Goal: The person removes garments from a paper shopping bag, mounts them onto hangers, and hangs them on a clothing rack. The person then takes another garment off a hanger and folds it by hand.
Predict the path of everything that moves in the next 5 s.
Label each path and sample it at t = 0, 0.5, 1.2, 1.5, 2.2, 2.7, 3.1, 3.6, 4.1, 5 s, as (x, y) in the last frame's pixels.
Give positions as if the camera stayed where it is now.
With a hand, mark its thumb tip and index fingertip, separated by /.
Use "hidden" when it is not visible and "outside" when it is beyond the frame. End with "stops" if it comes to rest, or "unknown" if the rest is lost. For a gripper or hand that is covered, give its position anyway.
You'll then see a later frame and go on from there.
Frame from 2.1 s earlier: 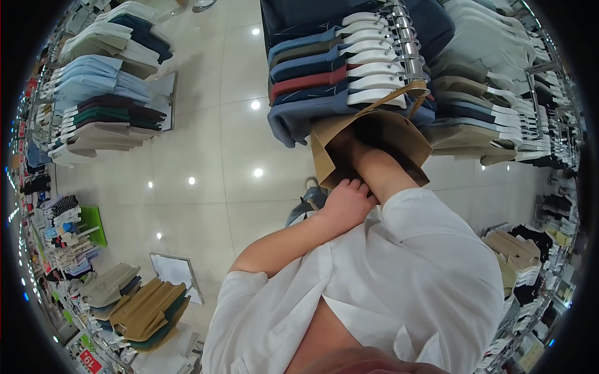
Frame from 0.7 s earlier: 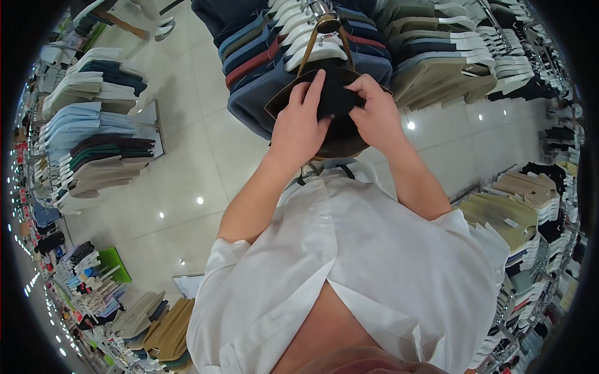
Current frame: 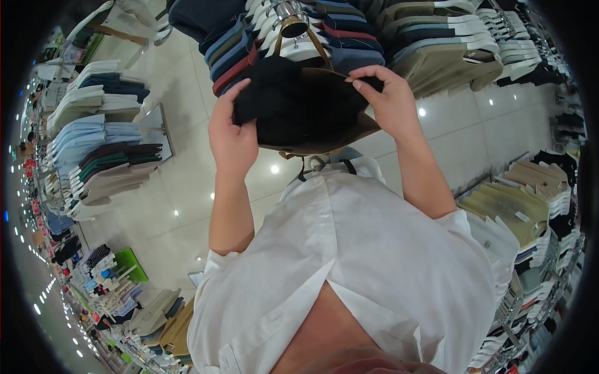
black knit top: (285, 98) (337, 96) (293, 154) (395, 165) (478, 210) (506, 225) (509, 217) (542, 183) (550, 157) (562, 138)
left hand: (252, 115)/(248, 82) (310, 131)/(302, 88) (260, 149)/(273, 118) (334, 217)/(343, 200) (418, 223)/(433, 180) (485, 226)/(491, 201) (498, 213)/(497, 188) (533, 171)/(534, 166) (543, 144)/(541, 141) (559, 130)/(558, 128)
right hand: (356, 82)/(352, 76) (342, 63)/(336, 55) (312, 171)/(312, 97) (422, 144)/(420, 114) (511, 209)/(498, 185) (502, 228)/(522, 216) (512, 223)/(519, 209) (543, 174)/(544, 167) (549, 154)/(555, 150) (560, 138)/(561, 134)

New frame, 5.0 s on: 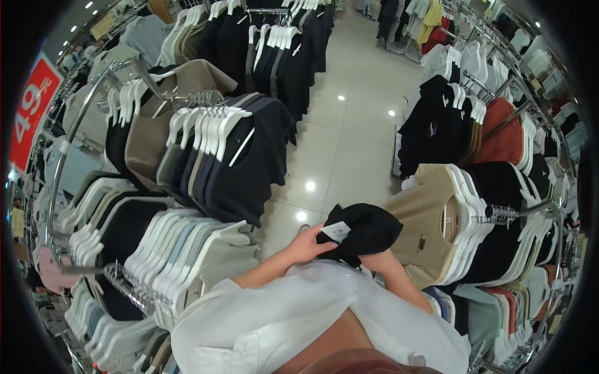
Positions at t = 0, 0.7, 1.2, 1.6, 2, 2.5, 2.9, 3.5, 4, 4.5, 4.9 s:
black knit top: (360, 232) (343, 118) (363, 68) (352, 52) (347, 34) (333, 25) (332, 19) (332, 22) (323, 29) (345, 27) (334, 48)
left hand: (335, 247)/(338, 229) (313, 133)/(313, 125) (334, 74)/(331, 70) (323, 54)/(321, 51) (331, 52)/(330, 52) (311, 42)/(311, 42) (309, 33)/(310, 34) (311, 32)/(306, 34) (297, 64)/(286, 70) (352, 36)/(336, 34) (330, 35)/(326, 35)
right hand: (353, 246)/(350, 230) (357, 133)/(354, 118) (381, 67)/(378, 68) (372, 53)/(368, 51) (355, 27)/(349, 26) (348, 9)/(347, 13) (342, 0)/(341, 5) (333, 2)/(331, 7) outside/(322, 5) (337, 17)/(341, 21) (347, 55)/(336, 56)

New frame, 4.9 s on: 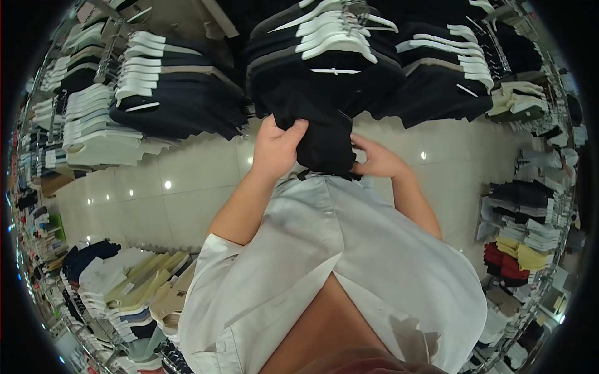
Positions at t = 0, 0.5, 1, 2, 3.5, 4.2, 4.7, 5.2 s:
black knit top: (320, 136) (256, 129) (277, 138) (268, 143) (293, 180) stops
left hand: (302, 118)/(310, 109) (183, 123)/(187, 120) (277, 145)/(247, 107) (240, 120)/(239, 113) (280, 191)/(277, 189) (273, 174)/(261, 173) (274, 174)/(255, 177) (273, 178)/(253, 177)
right hand: (350, 162)/(339, 143) (317, 114)/(308, 111) (270, 122)/(263, 122) (302, 126)/(303, 123) (320, 184)/(324, 174) (309, 175)/(323, 171) (309, 175)/(318, 175) (309, 173)/(317, 175)

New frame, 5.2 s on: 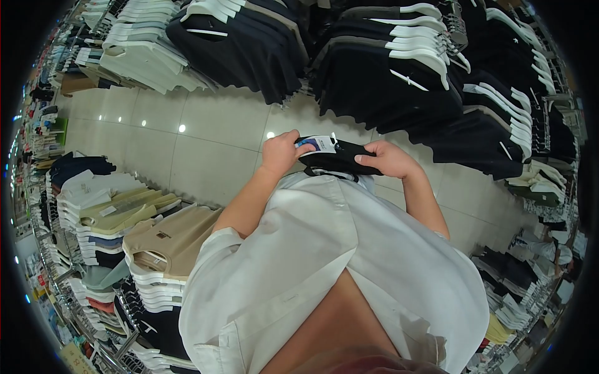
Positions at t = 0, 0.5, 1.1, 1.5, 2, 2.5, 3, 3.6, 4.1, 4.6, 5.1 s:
black knit top: (337, 157) (332, 155) (332, 133) (348, 118) (387, 111) (400, 118) (410, 105) (434, 126) (490, 148) (439, 142) (413, 143)
white plastic hanger: (418, 22) (418, 22) (418, 22) (418, 22) (418, 22) (425, 20) (490, 49) (460, 114) (447, 123) (447, 140) (392, 113)
left hand: (315, 152)/(294, 143) (300, 149)/(289, 142) (283, 125)/(282, 118) (302, 117)/(310, 98) (359, 116)/(370, 92) (367, 108)/(371, 85) (385, 68)/(382, 56) (425, 82)/(420, 70) (495, 140)/(497, 111) (436, 141)/(446, 122) (372, 136)/(372, 118)
right hand: (356, 160)/(361, 166) (358, 147)/(361, 147) (383, 134)/(384, 126) (396, 136)/(395, 130) (459, 68)/(465, 55) (465, 54)/(464, 50) (519, 106)/(517, 104) (496, 141)/(496, 132) (471, 150)/(471, 140) (471, 158)/(464, 151) (463, 141)/(462, 135)

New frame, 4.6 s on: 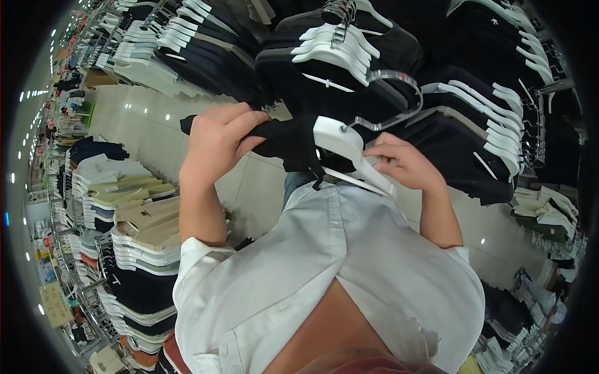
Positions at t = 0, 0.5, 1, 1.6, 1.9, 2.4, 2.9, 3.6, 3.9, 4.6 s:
black knit top: (285, 142) (270, 145) (286, 147) (313, 142) (315, 140) (330, 138) (352, 135) (385, 144) (401, 154) (449, 199)
white plastic hanger: (339, 142) (275, 118) (278, 112) (314, 119) (317, 115) (350, 113) (369, 108) (393, 123) (411, 140) (482, 192)
left hand: (261, 141)/(262, 118) (217, 141)/(212, 127) (231, 137)/(225, 128) (260, 140)/(258, 120) (260, 138)/(259, 117) (267, 131)/(258, 111) (300, 112)/(297, 96) (335, 112)/(336, 99) (361, 120)/(367, 103) (359, 100)/(391, 71)
right hand: (378, 165)/(366, 156) (380, 145)/(378, 138) (398, 147)/(396, 139) (386, 153)/(387, 125) (391, 144)/(391, 124) (401, 142)/(407, 125) (417, 145)/(423, 129) (433, 168)/(444, 150) (449, 186)/(455, 174) (478, 245)/(483, 240)

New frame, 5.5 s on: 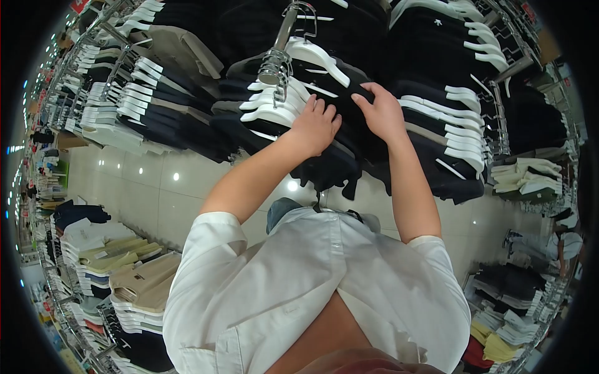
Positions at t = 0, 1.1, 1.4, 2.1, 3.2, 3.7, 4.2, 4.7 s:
black knit top: (337, 98) (343, 80) (343, 80) hidden hidden hidden hidden hidden
white plastic hanger: (309, 54) (296, 61) (296, 61) (296, 61) hidden hidden hidden hidden
left hand: (316, 149)/(337, 116) (345, 144)/(349, 99) (335, 196)/(321, 137) (232, 244)/(202, 205) (108, 201)/(105, 189) (87, 185)/(86, 167) (71, 200)/(73, 192) (62, 186)/(62, 184)
right hand: (355, 96)/(363, 86) (350, 96)/(359, 82) (337, 174)/(344, 133) (227, 243)/(205, 201) (165, 75)/(178, 69) (88, 175)/(88, 157) (74, 203)/(73, 190) (62, 187)/(63, 183)

